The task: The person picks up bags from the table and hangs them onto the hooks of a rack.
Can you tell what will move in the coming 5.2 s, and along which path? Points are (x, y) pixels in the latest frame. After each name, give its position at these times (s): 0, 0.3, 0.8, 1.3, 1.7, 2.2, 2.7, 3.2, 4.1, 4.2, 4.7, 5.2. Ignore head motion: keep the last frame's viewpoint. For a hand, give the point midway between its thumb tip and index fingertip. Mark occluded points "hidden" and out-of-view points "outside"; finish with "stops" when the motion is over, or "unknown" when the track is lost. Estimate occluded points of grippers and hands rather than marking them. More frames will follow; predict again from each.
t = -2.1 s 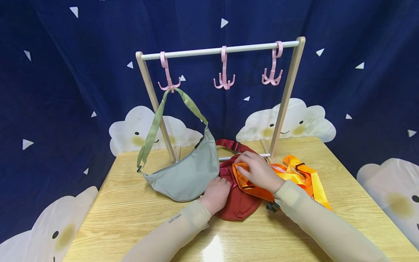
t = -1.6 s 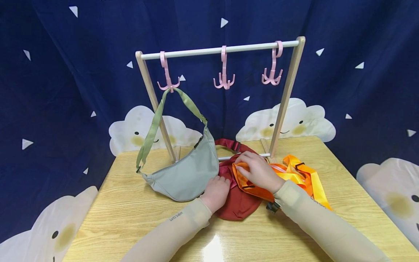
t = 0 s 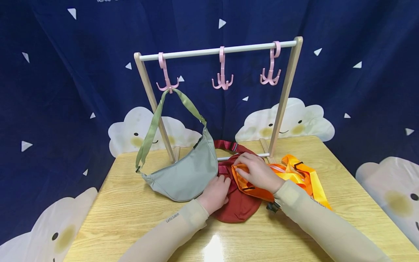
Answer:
left hand: (229, 190) (229, 189) (227, 182) (222, 176) (218, 173) (215, 179) (211, 194) (214, 201) (216, 198) (216, 197) (213, 180) (211, 170)

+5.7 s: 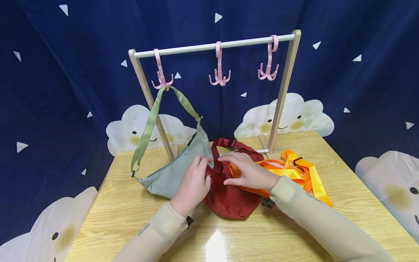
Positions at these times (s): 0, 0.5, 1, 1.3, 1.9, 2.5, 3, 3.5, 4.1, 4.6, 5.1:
left hand: (212, 167) (218, 172) (222, 175) (220, 174) (214, 171) (207, 170) (212, 176) (223, 178) (224, 176) (222, 177) (223, 185)
right hand: (223, 171) (216, 176) (220, 171) (225, 166) (237, 155) (243, 151) (234, 159) (230, 166) (228, 168) (225, 168) (228, 178)

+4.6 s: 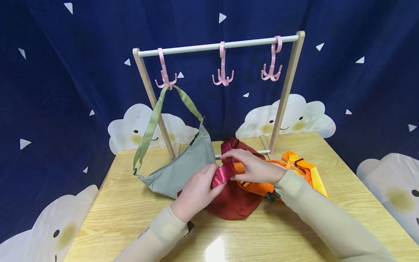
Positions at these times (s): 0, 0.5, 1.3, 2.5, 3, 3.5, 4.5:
left hand: (224, 177) (225, 185) (223, 188) (218, 184) (215, 184) (205, 175) (201, 159)
right hand: (227, 168) (229, 178) (226, 181) (226, 176) (230, 170) (238, 156) (244, 139)

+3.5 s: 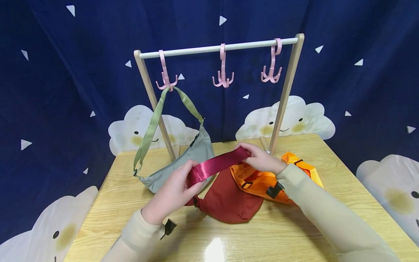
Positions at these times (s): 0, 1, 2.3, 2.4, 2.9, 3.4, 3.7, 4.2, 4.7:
dark red shoulder bag: (230, 192) (230, 191) (229, 190) (229, 190) (229, 188) (228, 184) (227, 180) (227, 176) (227, 169)
left hand: (205, 176) (201, 160) (211, 136) (211, 131) (204, 120) (202, 111) (203, 106) (204, 101) (205, 101)
right hand: (238, 157) (245, 140) (238, 120) (238, 119) (239, 114) (243, 104) (245, 98) (247, 86) (250, 77)

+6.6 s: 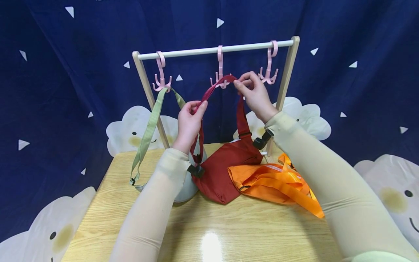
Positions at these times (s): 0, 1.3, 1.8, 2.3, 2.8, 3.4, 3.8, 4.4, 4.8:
left hand: (206, 102) (208, 115) (210, 120) (208, 121) (210, 134) (213, 160) (222, 173) (232, 190) (235, 195)
right hand: (238, 82) (236, 96) (235, 104) (239, 108) (245, 115) (255, 144) (254, 161) (251, 175) (247, 187)

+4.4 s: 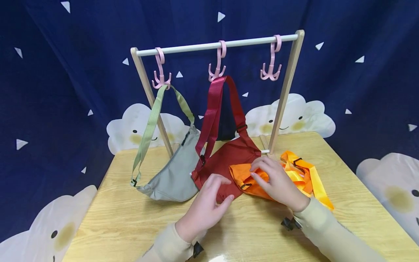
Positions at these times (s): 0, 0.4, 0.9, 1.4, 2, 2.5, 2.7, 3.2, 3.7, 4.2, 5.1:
left hand: (234, 189) (237, 195) (241, 191) (247, 185) (252, 178) (251, 181) (251, 182) (251, 182) (250, 184) (249, 184) (259, 189)
right hand: (253, 174) (249, 187) (253, 189) (269, 177) (279, 175) (280, 179) (281, 180) (282, 182) (281, 183) (275, 184) (263, 192)

